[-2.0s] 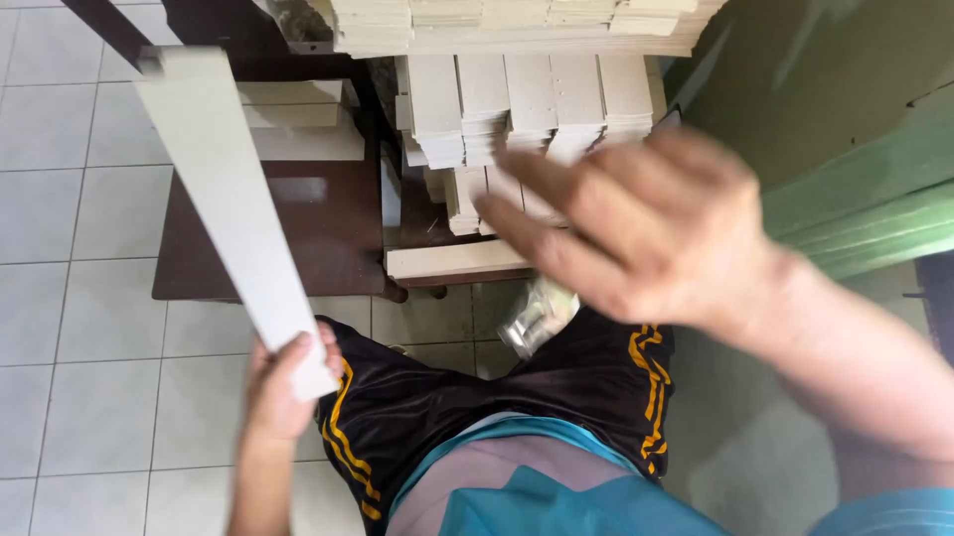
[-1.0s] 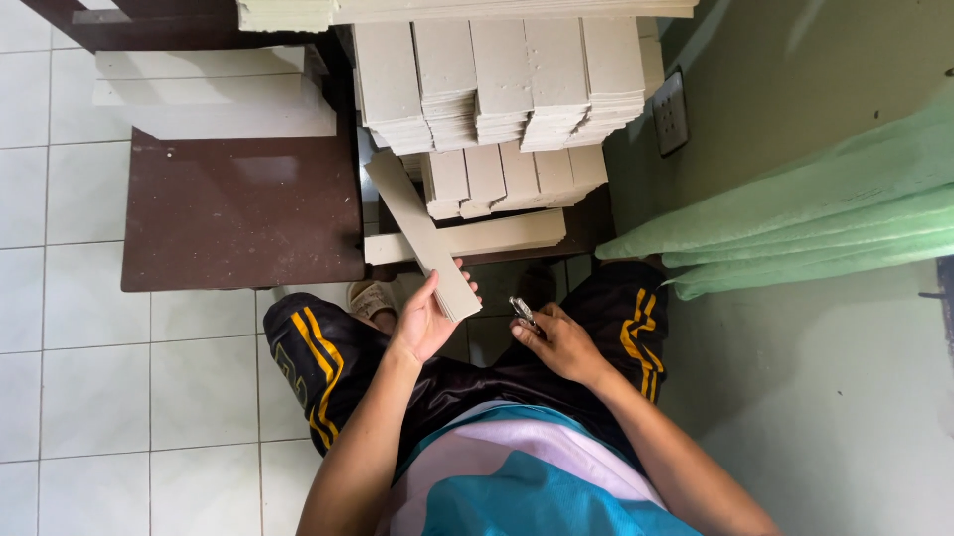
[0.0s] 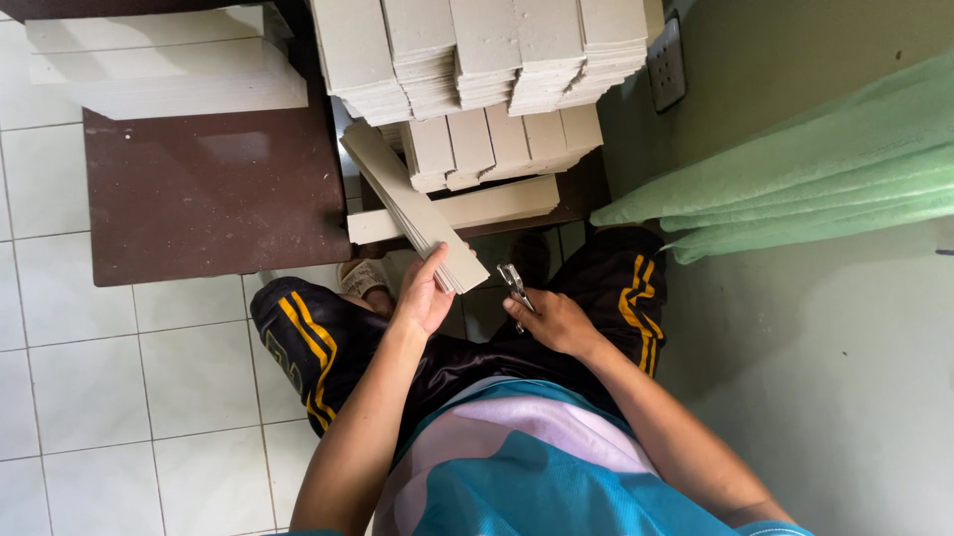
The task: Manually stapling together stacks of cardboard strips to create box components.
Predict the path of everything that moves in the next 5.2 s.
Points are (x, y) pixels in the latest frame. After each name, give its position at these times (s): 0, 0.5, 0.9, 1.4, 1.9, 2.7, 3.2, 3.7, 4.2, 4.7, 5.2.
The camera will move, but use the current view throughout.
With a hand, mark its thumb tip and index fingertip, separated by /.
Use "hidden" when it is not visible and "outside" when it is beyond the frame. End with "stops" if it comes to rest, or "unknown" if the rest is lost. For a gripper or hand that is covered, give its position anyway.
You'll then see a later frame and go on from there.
metal plier-style hole punch: (516, 287) (510, 286) (494, 279) (495, 283) (503, 281) (513, 288) (512, 290) (506, 290) (491, 286) (491, 285) (499, 285)
right hand: (506, 301)/(519, 318) (507, 303)/(517, 323) (493, 292)/(505, 310) (492, 304)/(488, 303) (500, 299)/(511, 281) (510, 303)/(513, 314) (508, 309)/(506, 319) (504, 309)/(507, 315) (490, 304)/(491, 307) (493, 302)/(492, 301) (502, 298)/(507, 275)

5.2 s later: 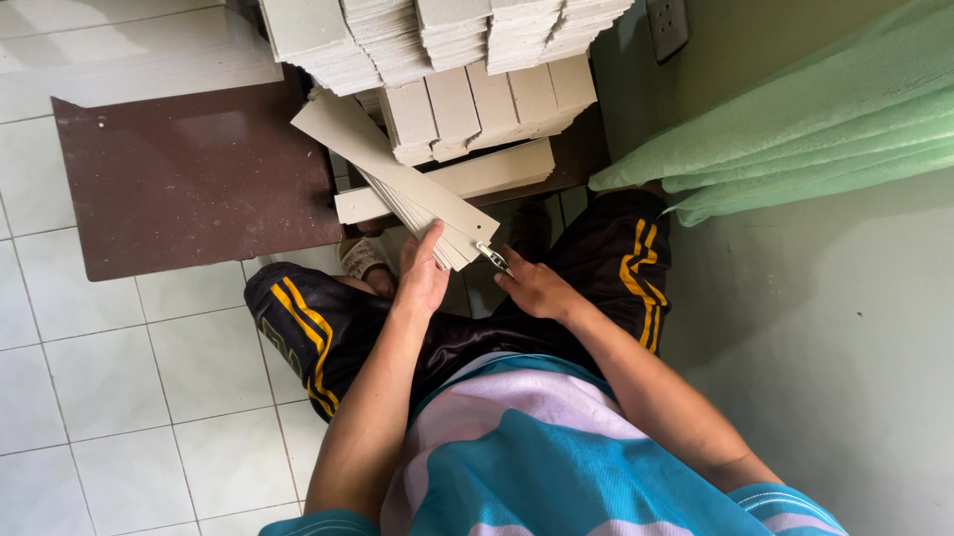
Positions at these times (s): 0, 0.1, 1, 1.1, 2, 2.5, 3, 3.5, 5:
right hand: (497, 271)/(503, 247) (496, 273)/(500, 255) (491, 273)/(500, 268) (492, 269)/(509, 265) (501, 269)/(510, 281) (499, 267)/(507, 281) (482, 271)/(490, 280) (485, 277)/(483, 272) (494, 273)/(502, 280)

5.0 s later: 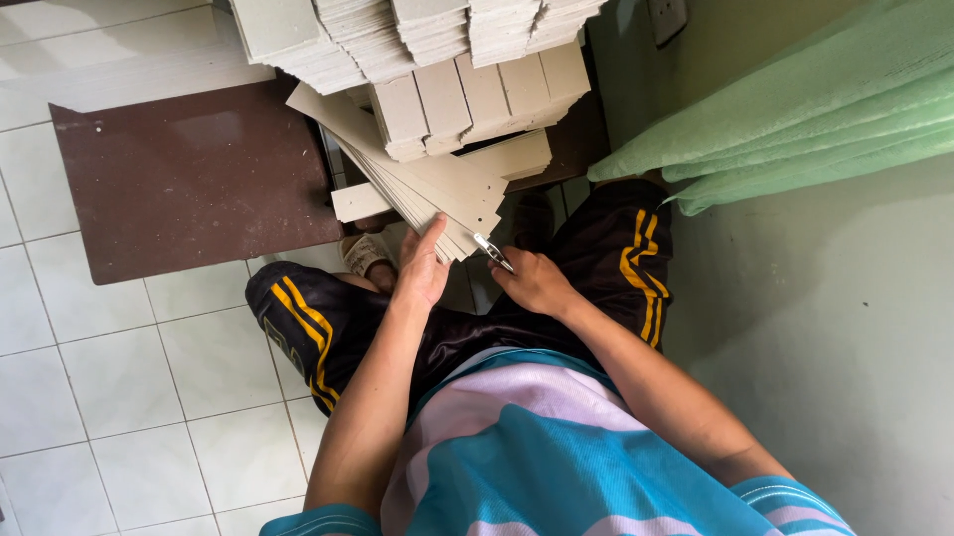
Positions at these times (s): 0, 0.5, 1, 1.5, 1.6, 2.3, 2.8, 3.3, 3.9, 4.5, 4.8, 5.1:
right hand: (492, 269)/(501, 275) (491, 270)/(486, 266) (500, 264)/(506, 261) (485, 273)/(495, 283) (479, 273)/(492, 281) (495, 266)/(499, 265) (498, 268)/(509, 275) (497, 275)/(505, 282) (489, 267)/(502, 272) (474, 271)/(473, 267) (487, 259)/(501, 251) (487, 266)/(490, 267)

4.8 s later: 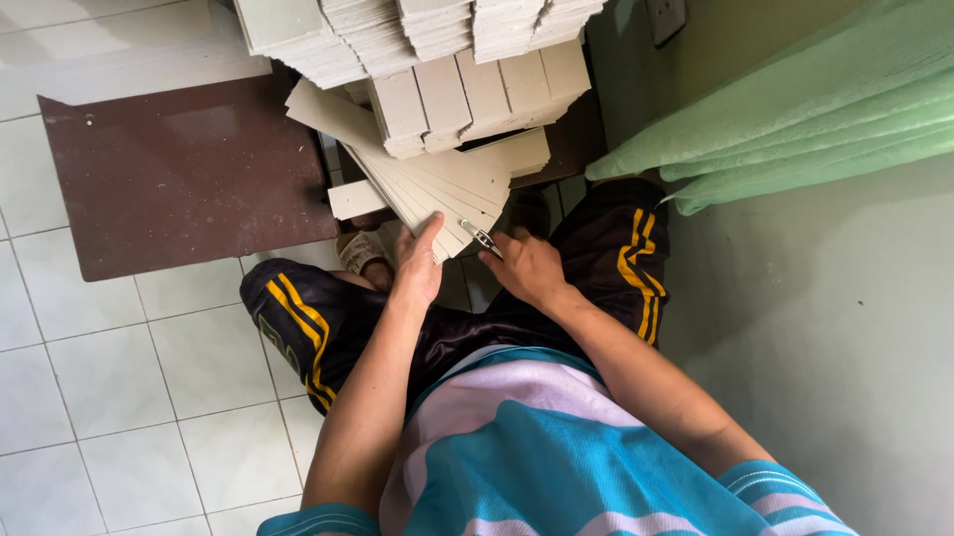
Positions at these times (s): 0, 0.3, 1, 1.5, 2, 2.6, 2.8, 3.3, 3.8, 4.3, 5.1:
metal plier-style hole punch: (481, 238) (490, 247) (491, 245) (492, 246) (488, 257) (477, 247) (481, 243) (485, 258) (470, 253) (481, 240) (488, 254)
left hand: (441, 217)/(426, 212) (437, 210)/(431, 205) (440, 213)/(432, 204) (441, 213)/(431, 205) (443, 214)/(431, 206) (442, 214)/(430, 208) (442, 212)/(430, 210) (444, 208)/(429, 211) (440, 214)/(427, 211) (437, 216)/(425, 213) (422, 213)/(426, 206)
right hand: (486, 257)/(500, 250) (486, 265)/(488, 265) (490, 262)/(502, 266) (491, 265)/(501, 271) (484, 273)/(489, 282) (477, 270)/(474, 266) (486, 260)/(488, 251) (480, 271)/(494, 278) (460, 276)/(467, 274) (490, 260)/(499, 252) (486, 268)/(499, 273)

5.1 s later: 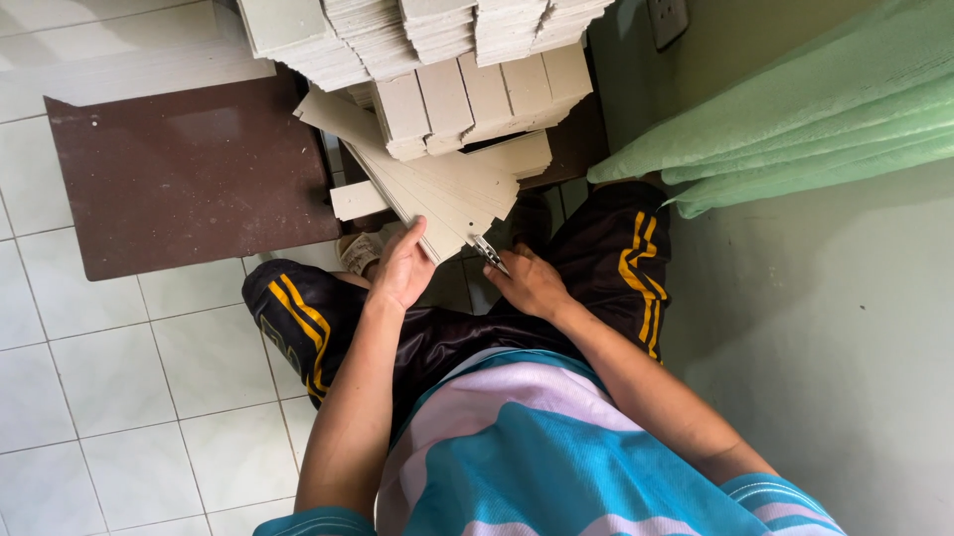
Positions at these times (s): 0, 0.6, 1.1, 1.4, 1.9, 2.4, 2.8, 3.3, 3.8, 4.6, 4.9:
metal plier-style hole punch: (490, 256) (487, 250) (468, 249) (474, 246) (485, 250) (486, 253) (483, 256) (471, 257) (470, 251) (485, 250) (481, 253)
left hand: (425, 214)/(429, 207) (435, 218)/(429, 211) (438, 218)/(431, 214) (438, 221)/(429, 217) (443, 222)/(427, 219) (443, 225)/(424, 220) (444, 222)/(426, 217) (439, 226)/(421, 221) (432, 218)/(426, 212) (424, 225)/(425, 219) (431, 220)/(427, 217)
right hand: (488, 270)/(501, 274) (484, 267)/(499, 275) (461, 269)/(469, 270) (473, 264)/(477, 259) (484, 264)/(498, 271) (490, 270)/(499, 275) (484, 277)/(492, 279) (468, 276)/(472, 278) (470, 274)/(465, 271) (484, 269)/(500, 275) (481, 272)/(495, 275)

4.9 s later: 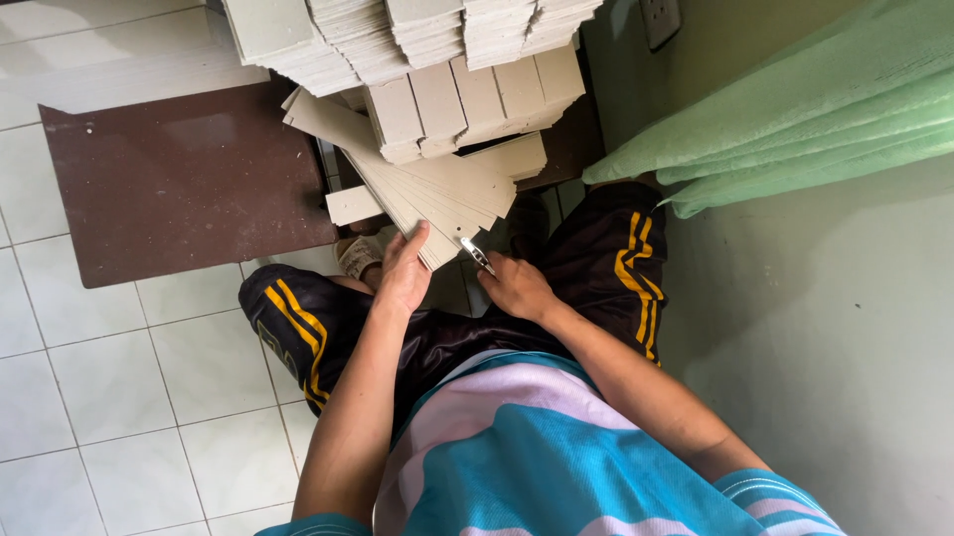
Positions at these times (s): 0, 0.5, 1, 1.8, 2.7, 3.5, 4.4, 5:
right hand: (477, 274)/(491, 277) (478, 272)/(488, 279) (460, 274)/(470, 279) (478, 262)/(487, 255) (460, 278)/(462, 280) (472, 270)/(478, 272) (468, 275)/(484, 287) (472, 270)/(469, 268)

